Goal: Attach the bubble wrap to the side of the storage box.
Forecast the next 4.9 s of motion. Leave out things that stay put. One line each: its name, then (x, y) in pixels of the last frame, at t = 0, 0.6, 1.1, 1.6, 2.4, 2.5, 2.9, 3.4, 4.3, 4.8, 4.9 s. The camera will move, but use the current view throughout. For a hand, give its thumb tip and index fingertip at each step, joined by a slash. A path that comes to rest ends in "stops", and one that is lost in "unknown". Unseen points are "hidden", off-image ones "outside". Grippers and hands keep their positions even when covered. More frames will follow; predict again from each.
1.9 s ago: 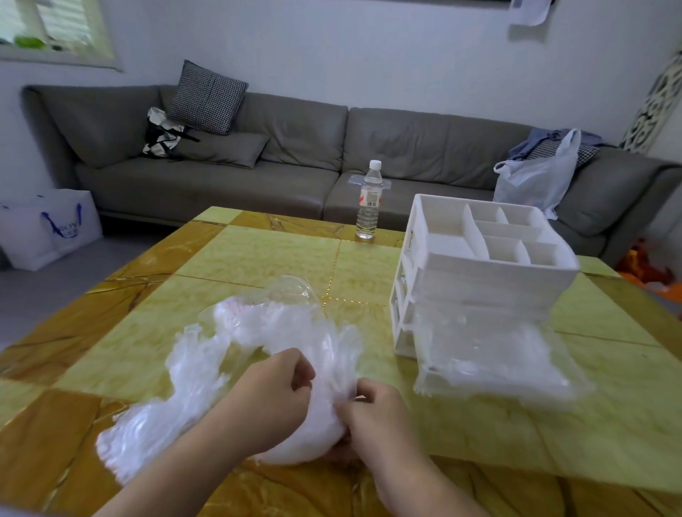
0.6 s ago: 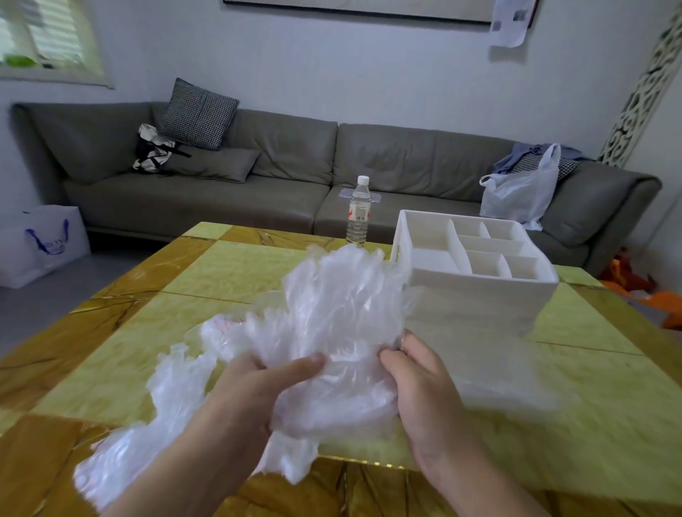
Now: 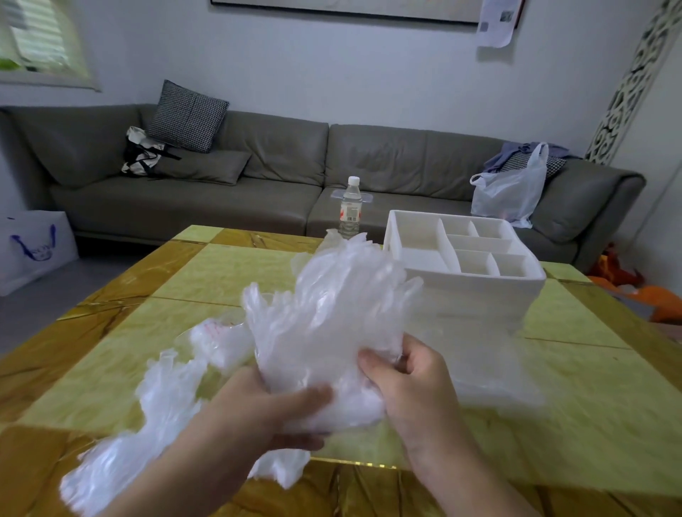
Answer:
bunch of clear plastic gloves: (328, 336) (340, 384) (355, 378) (330, 347) (357, 381) (367, 372) (366, 369) (329, 328) (337, 346) (328, 365) (329, 360)
left hand: (335, 390)/(330, 377) (345, 400)/(330, 387) (344, 390)/(338, 383) (278, 331)/(278, 337) (337, 407)/(331, 405) (342, 414)/(340, 410) (334, 387)/(340, 395) (304, 354)/(315, 362) (300, 372)/(296, 353) (298, 361)/(305, 352) (302, 370)/(311, 358)
right hand: (360, 354)/(362, 350) (365, 335)/(372, 349) (425, 303)/(409, 330) (340, 383)/(345, 378) (395, 328)/(392, 332) (412, 319)/(410, 327) (407, 317)/(406, 325) (360, 339)/(341, 338) (360, 365)/(359, 367) (345, 390)/(344, 371) (348, 392)/(350, 370)

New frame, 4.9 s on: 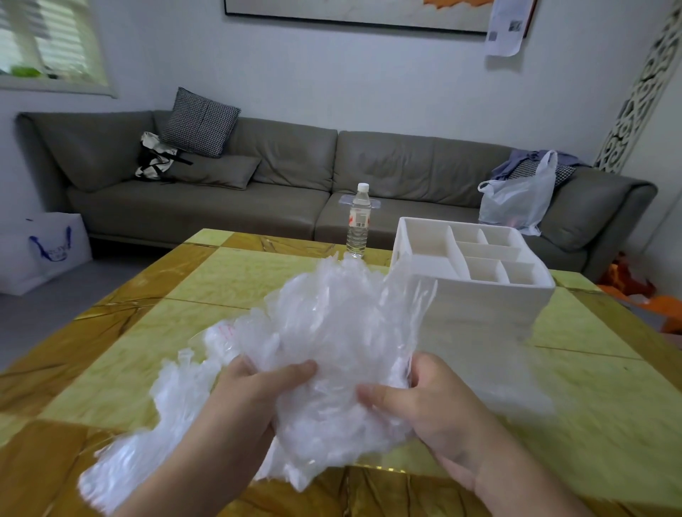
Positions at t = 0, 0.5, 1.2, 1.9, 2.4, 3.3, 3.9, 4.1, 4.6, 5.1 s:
bunch of clear plastic gloves: (341, 362) (363, 369) (308, 351) (336, 390) (381, 316) (369, 360) (347, 331) (319, 335) (363, 323) (373, 363)
left hand: (316, 371)/(323, 360) (347, 433)/(359, 405) (303, 353)/(291, 356) (287, 402)/(293, 386) (307, 331)/(308, 372) (293, 349)/(294, 343) (334, 360)/(349, 373) (299, 338)/(312, 349) (327, 345)/(348, 335) (344, 352)/(346, 372)
right hand: (359, 394)/(361, 373) (378, 360)/(376, 351) (338, 410)/(363, 333) (371, 351)/(366, 378) (445, 300)/(415, 284) (421, 332)/(412, 328) (358, 442)/(320, 409) (320, 456)/(307, 405) (391, 346)/(384, 345) (412, 352)/(413, 355)

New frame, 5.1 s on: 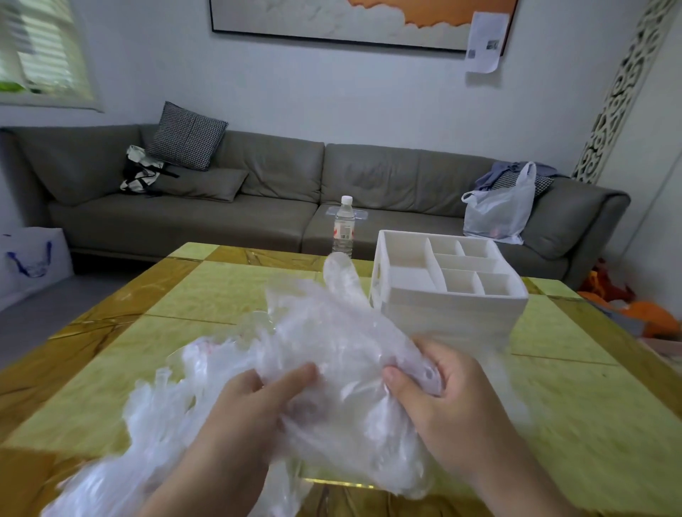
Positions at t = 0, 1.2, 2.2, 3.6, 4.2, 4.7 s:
bunch of clear plastic gloves: (346, 378) (348, 388) (375, 322) (365, 375) (359, 389) (364, 399)
left hand: (317, 368)/(320, 389) (275, 345)/(279, 354) (313, 416)/(347, 441) (322, 377)/(344, 381) (344, 409)/(349, 408) (335, 388)/(339, 409)
right hand: (386, 366)/(386, 370) (392, 384)/(383, 365) (411, 352)/(401, 343) (393, 363)/(387, 351) (393, 365)/(390, 344) (382, 378)/(373, 357)

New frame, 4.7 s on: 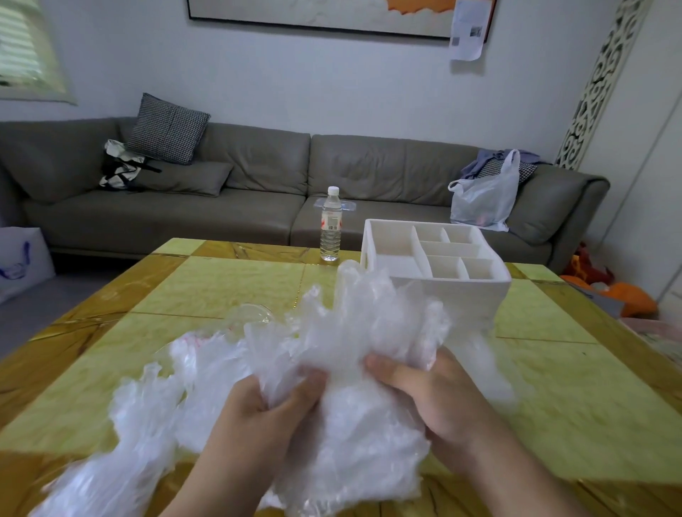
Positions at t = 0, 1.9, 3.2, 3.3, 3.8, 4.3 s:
bunch of clear plastic gloves: (352, 384) hidden (455, 371) (455, 360) stops

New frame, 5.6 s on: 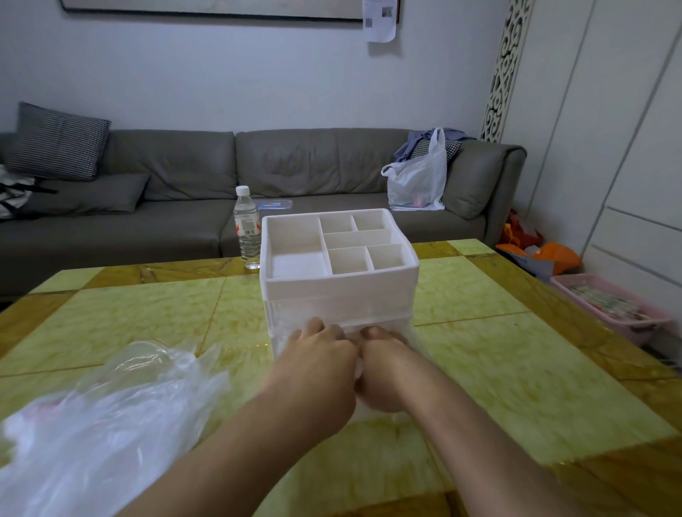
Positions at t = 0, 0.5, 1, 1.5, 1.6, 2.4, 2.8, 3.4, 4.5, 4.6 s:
bunch of clear plastic gloves: (357, 373) (355, 370) (350, 371) (357, 400) (357, 401) (343, 378) (336, 376) (357, 380) (292, 406) (292, 406)
left hand: (340, 370)/(356, 367) (343, 375)/(335, 349) (339, 366)/(340, 335) (334, 370)/(336, 344) (336, 375)/(333, 337) (316, 399)/(338, 355) (311, 412)/(335, 400) (321, 372)/(337, 363) (299, 415)/(316, 382) (252, 432)/(278, 394)
right hand: (343, 378)/(332, 348) (344, 385)/(336, 339) (365, 363)/(333, 334) (342, 369)/(323, 334) (344, 373)/(328, 343) (357, 380)/(366, 331) (368, 379)/(370, 331) (346, 378)/(367, 337) (374, 356)/(357, 351) (359, 354)/(335, 350)

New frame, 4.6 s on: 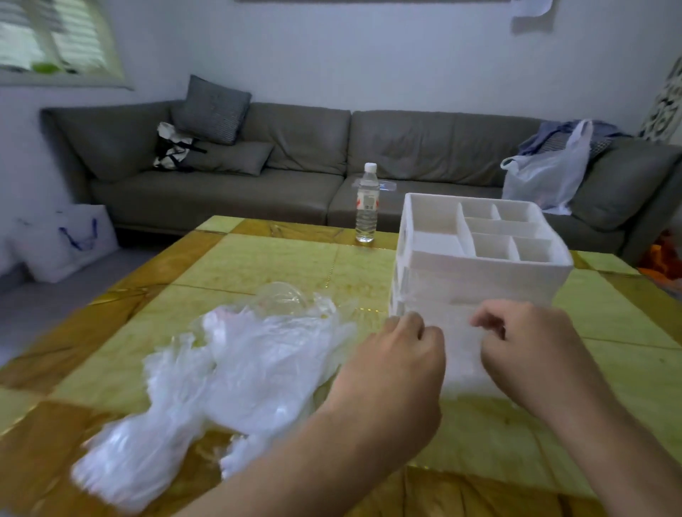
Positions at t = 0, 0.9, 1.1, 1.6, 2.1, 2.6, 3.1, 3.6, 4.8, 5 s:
smaller bunch of clear plastic gloves: (272, 362) (273, 350) (272, 339) (306, 299) (341, 389) (344, 378) (341, 320) (365, 337) (303, 412) (325, 407)
left hand: (404, 373)/(426, 349) (304, 387)/(283, 375) (285, 358)/(274, 376) (275, 303)/(277, 315) (335, 401)/(345, 387) (318, 357)/(336, 342) (302, 366)/(318, 339) (335, 399)/(350, 360) (304, 361)/(308, 357) (329, 387)/(336, 351)
right hand: (499, 336)/(472, 327) (348, 413)/(335, 419) (356, 410)/(342, 418) (313, 358)/(308, 358) (371, 342)/(373, 346) (389, 323)/(391, 330) (284, 381)/(310, 375) (399, 325)/(382, 340) (331, 366)/(346, 372) (355, 350)/(377, 370)

